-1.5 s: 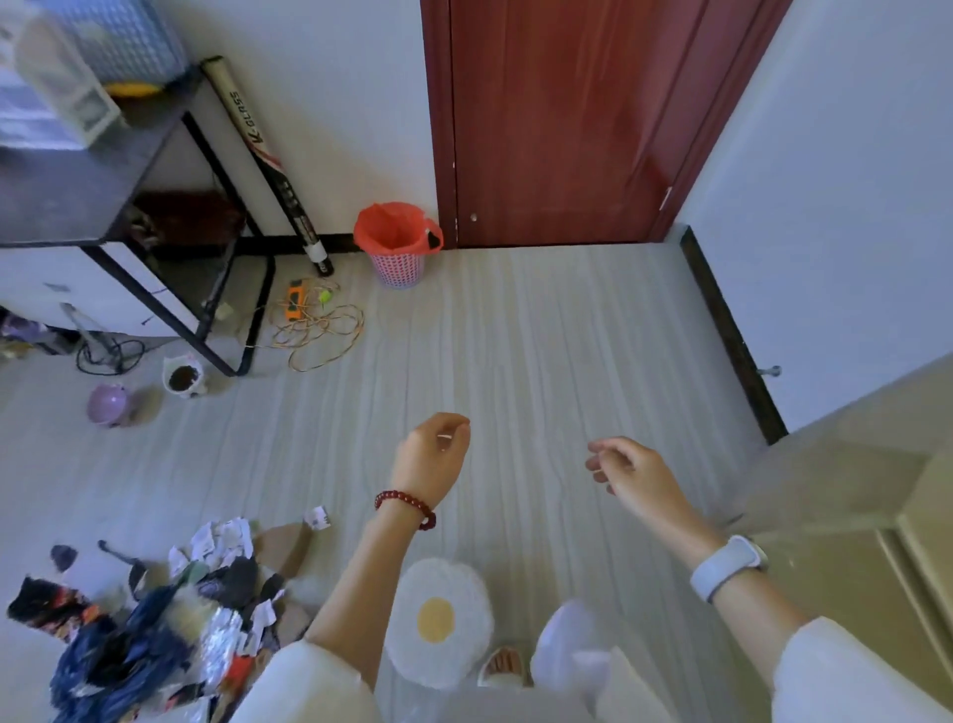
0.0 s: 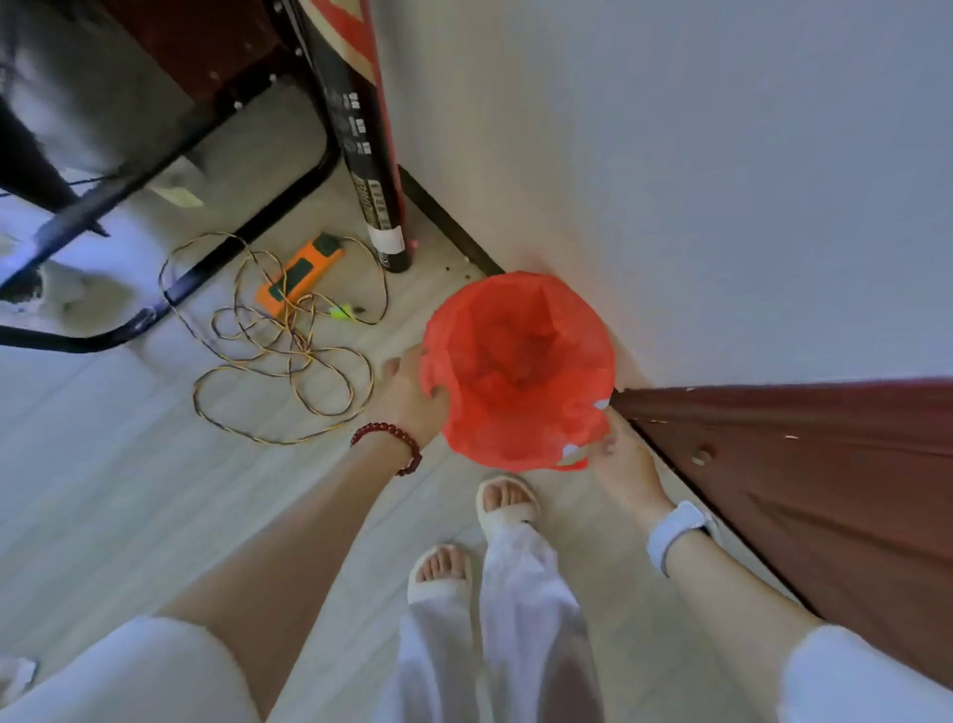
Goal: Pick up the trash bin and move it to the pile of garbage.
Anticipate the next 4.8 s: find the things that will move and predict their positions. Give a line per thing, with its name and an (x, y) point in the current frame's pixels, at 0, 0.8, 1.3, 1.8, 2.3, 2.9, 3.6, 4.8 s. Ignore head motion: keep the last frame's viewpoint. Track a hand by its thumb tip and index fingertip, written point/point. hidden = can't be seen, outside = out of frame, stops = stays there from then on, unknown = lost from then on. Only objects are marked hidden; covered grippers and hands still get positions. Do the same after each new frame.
trash bin with red liner: (518, 370) (449, 412) (278, 553) outside outside outside outside outside
left hand: (437, 380)/(423, 341) (348, 436)/(312, 415) (46, 713)/(28, 698) outside outside unknown
right hand: (596, 441)/(584, 404) (536, 378)/(518, 358) (326, 440)/(289, 421) outside outside unknown

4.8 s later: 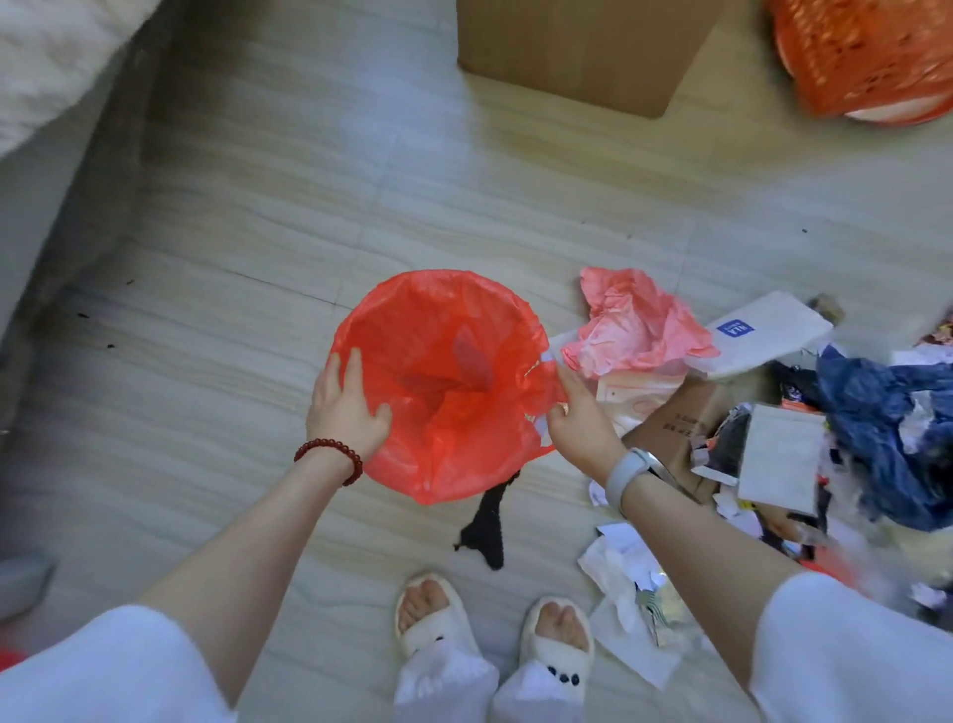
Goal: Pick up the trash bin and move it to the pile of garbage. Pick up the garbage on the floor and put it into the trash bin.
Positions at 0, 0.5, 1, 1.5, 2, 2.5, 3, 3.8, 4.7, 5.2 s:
long black scrap: (487, 526) (487, 526) (494, 483) (546, 507) (603, 378) (442, 344) (420, 349) (392, 355) stops
bunch of white paper and plastic: (625, 589) (625, 589) (622, 568) (616, 548) (756, 466) (575, 326) (465, 397) stops
gold foil wrapper: (686, 587) (686, 587) (686, 587) (686, 587) (686, 587) (686, 587) (686, 587) (635, 566) (634, 530) (542, 374)
bunch of small white paper scraps: hidden (600, 492) (600, 492) (600, 492) (600, 492) (600, 492) (600, 492) (601, 504) (601, 477) (460, 364)
left hand: (381, 401)/(352, 343) (528, 581)/(537, 534) (499, 553)/(519, 496) (552, 514)/(560, 512) (614, 422)/(627, 403) (425, 347)/(430, 317) (419, 369)/(423, 339) (584, 548)/(615, 526) (610, 509)/(618, 495) (483, 367)/(489, 354)
right hand: (558, 403)/(543, 359) (657, 580)/(649, 544) (607, 582)/(603, 533) (634, 559)/(631, 543) (751, 474)/(739, 470) (576, 342)/(576, 342) (499, 388)/(498, 353) (631, 589)/(641, 554) (640, 544)/(638, 534) (536, 382)/(548, 372)

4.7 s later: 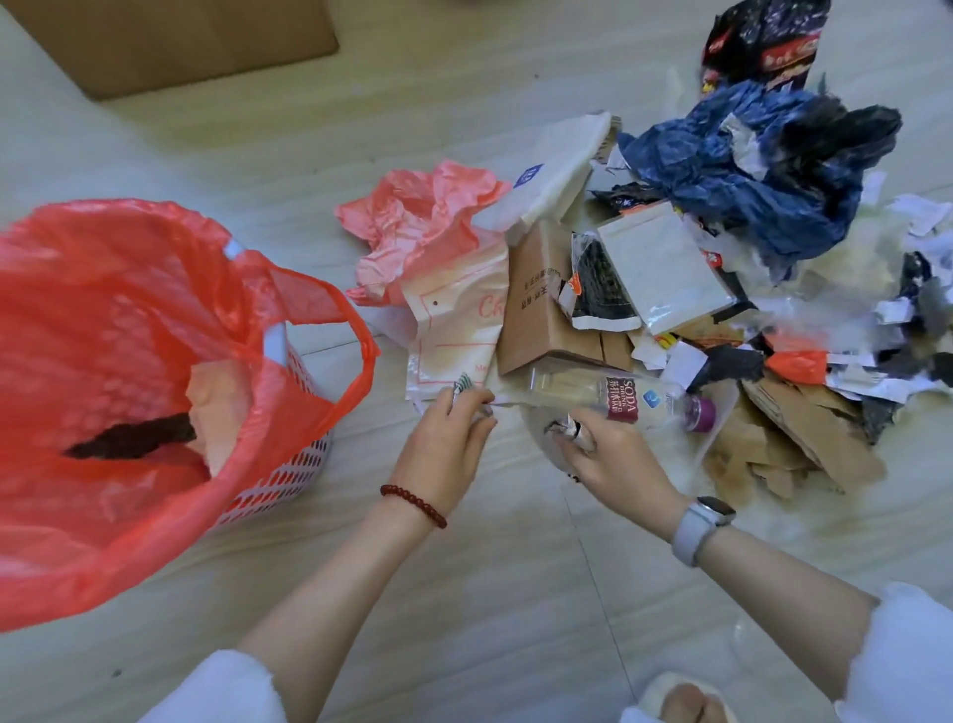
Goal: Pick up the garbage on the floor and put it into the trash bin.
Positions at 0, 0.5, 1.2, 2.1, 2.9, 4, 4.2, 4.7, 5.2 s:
gold foil wrapper: (566, 435) (117, 272) (164, 334) stops
bunch of small white paper scraps: (466, 391) outside (163, 444) stops
clear plastic bag: hidden hidden hidden (673, 417) (703, 484) (514, 490) (473, 475) (465, 467) (517, 376)
strip of brown tape: hidden hidden (715, 459) (715, 459) (715, 459) (625, 492) (580, 503) (560, 580) (603, 331)
small crumpled white paper: hidden hidden (695, 528) (695, 528) (689, 555) (584, 554) (573, 556) hidden hidden
left hand: (488, 414)/(489, 391) (8, 274)/(28, 254) (446, 394)/(452, 359) (639, 549)/(685, 471) (639, 528)/(647, 536) (463, 492)/(458, 414) (419, 472)/(448, 454) (406, 482)/(436, 466) (464, 336)/(488, 323)
right hand: (562, 434)/(553, 425) (58, 206)/(94, 191) (624, 346)/(607, 327) (733, 522)/(738, 497) (771, 559)/(782, 540) (601, 502)/(598, 459) (579, 525)/(574, 509) (580, 577)/(553, 560) (606, 352)/(619, 322)

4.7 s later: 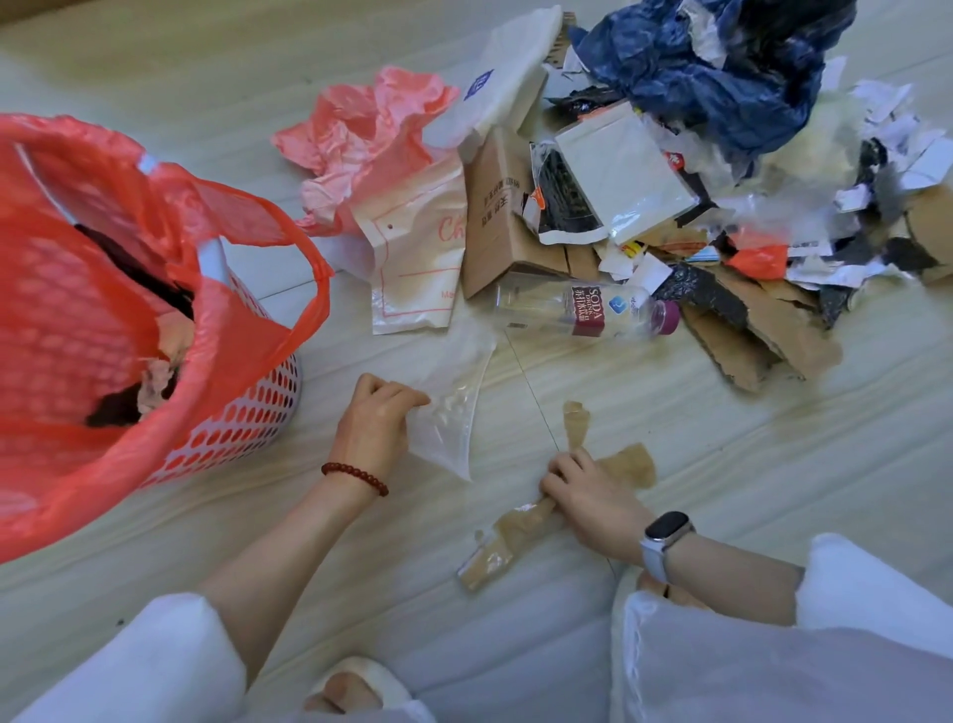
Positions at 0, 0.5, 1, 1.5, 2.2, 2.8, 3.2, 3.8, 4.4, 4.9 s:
clear plastic bag: (450, 402) (490, 296) outside (57, 379) (57, 379) (57, 379) hidden hidden hidden hidden
strip of brown tape: (551, 504) (574, 251) outside (165, 379) stops
pink plastic bag: (362, 142) (362, 142) (362, 142) (362, 142) (355, 146) (468, 141) (459, 177) (511, 264) (487, 174) outside
white bag with red print: (415, 246) (415, 246) (415, 246) (415, 246) (415, 246) (450, 299) (463, 375) (536, 398) stops
black foil wrapper with orange label: (563, 194) (563, 194) (563, 194) (563, 194) (537, 186) hidden hidden hidden hidden hidden
left hand: (393, 420)/(421, 402) (432, 253)/(455, 239) outside outside (394, 190)/(353, 95) (439, 142)/(434, 161) (452, 176)/(395, 6) (517, 245)/(497, 134) (490, 199)/(468, 164) outside
right hand: (569, 494)/(542, 482) (575, 262)/(586, 228) outside outside (516, 202)/(543, 150) (462, 198)/(496, 11) (492, 163)/(467, 113) (487, 162)/(471, 185) (478, 88)/(414, 135) outside

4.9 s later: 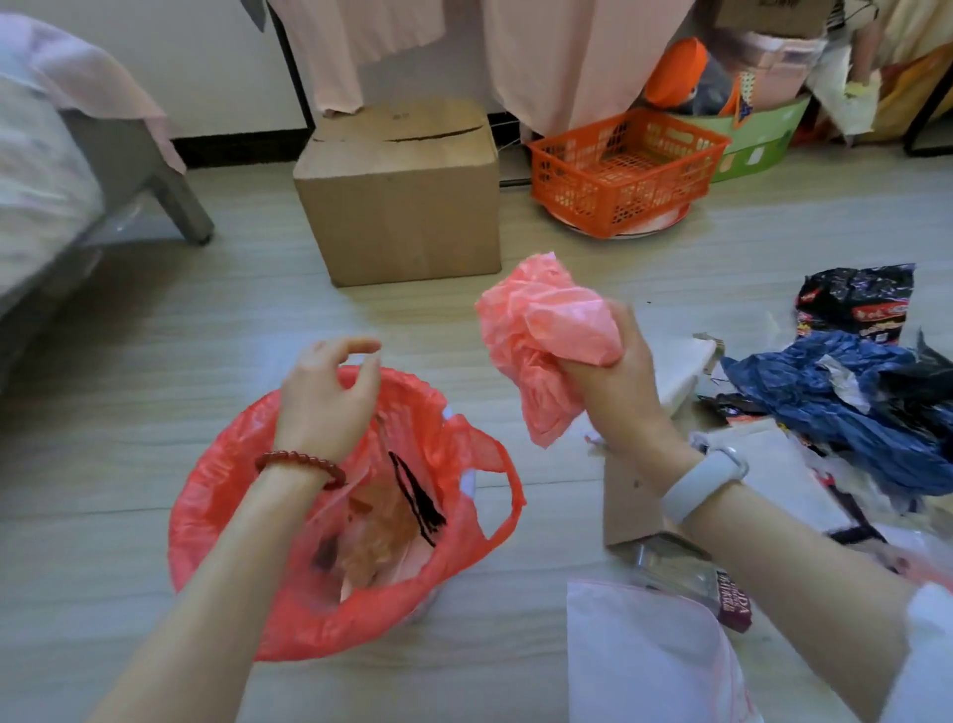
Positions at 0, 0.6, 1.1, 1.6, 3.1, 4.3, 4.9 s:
trash bin with red liner: (340, 514) (368, 497) (407, 453) stops
pink plastic bag: (548, 340) (343, 524) (341, 520) (341, 520) (341, 520) (341, 520) hidden
white bag with red print: (652, 656) (652, 656) (652, 656) (658, 698) (425, 348) (406, 459) (406, 459)
black foil wrapper with orange label: hidden hidden hidden (687, 467) (687, 467) (687, 467) (710, 496)
flat white plastic pouch: (782, 477) (782, 477) (782, 477) (782, 477) (782, 477) (782, 477) (746, 479)
left hand: (372, 355)/(384, 342) (205, 459)/(215, 423) (223, 412)/(218, 381) (615, 623)/(633, 576) (262, 399)/(264, 374) (622, 385)/(625, 353) (683, 507)/(685, 507)
right hand: (534, 339)/(560, 308) (364, 544)/(323, 505) (303, 480)/(291, 442) (683, 644)/(682, 597) (459, 399)/(444, 343) (737, 421)/(714, 400) (763, 524)/(747, 481)

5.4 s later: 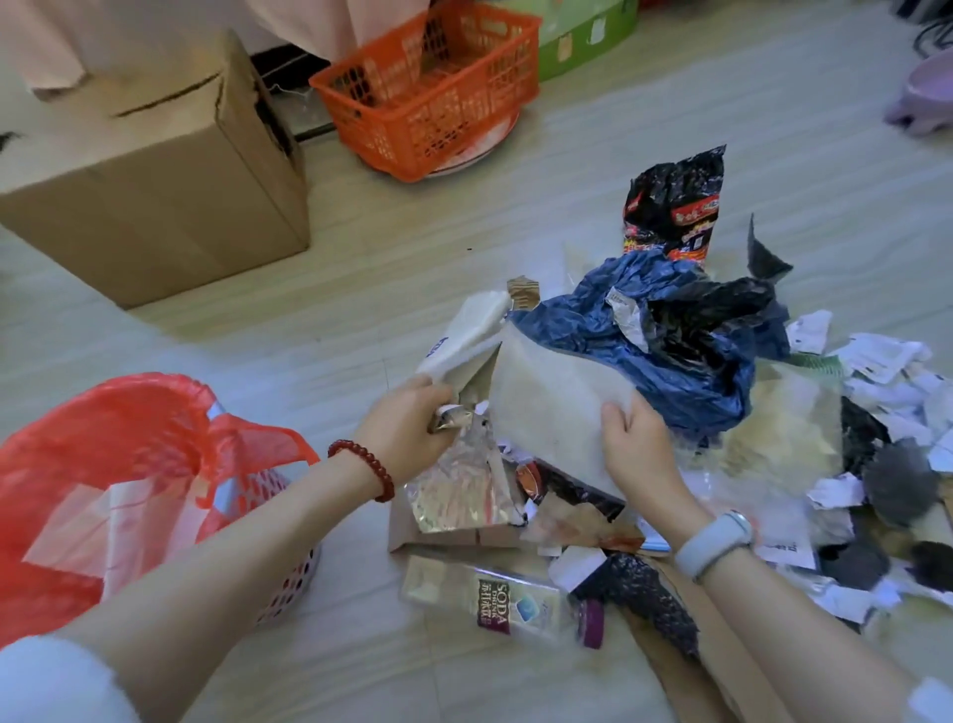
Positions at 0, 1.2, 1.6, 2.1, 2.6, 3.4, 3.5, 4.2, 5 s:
black foil wrapper with orange label: (462, 477) (10, 594) (10, 594) hidden hidden hidden hidden hidden hidden
flat white plastic pouch: (558, 410) (162, 500) stops
black bubble wrap scrap: (643, 596) (643, 596) (643, 596) (607, 598) (732, 503) (663, 543) (679, 530) (643, 479) (580, 405)
black and orange snack wrapper with scraps: (551, 425) (551, 425) (551, 425) (551, 425) (551, 425) (573, 450) (570, 453) (530, 474) (481, 480)
left hand: (458, 418)/(450, 422) (23, 432)/(40, 398) (425, 457)/(445, 434) (552, 563)/(589, 517) (555, 551)/(563, 540) (573, 505)/(607, 469) (573, 503)/(608, 481) (542, 448)/(552, 439) (477, 417)/(512, 374)
right hand: (607, 398)/(589, 387) (47, 530)/(81, 486) (557, 465)/(545, 441) (622, 617)/(617, 542) (731, 524)/(728, 513) (691, 564)/(662, 518) (704, 558)/(672, 521) (633, 495)/(640, 465) (541, 449)/(561, 467)

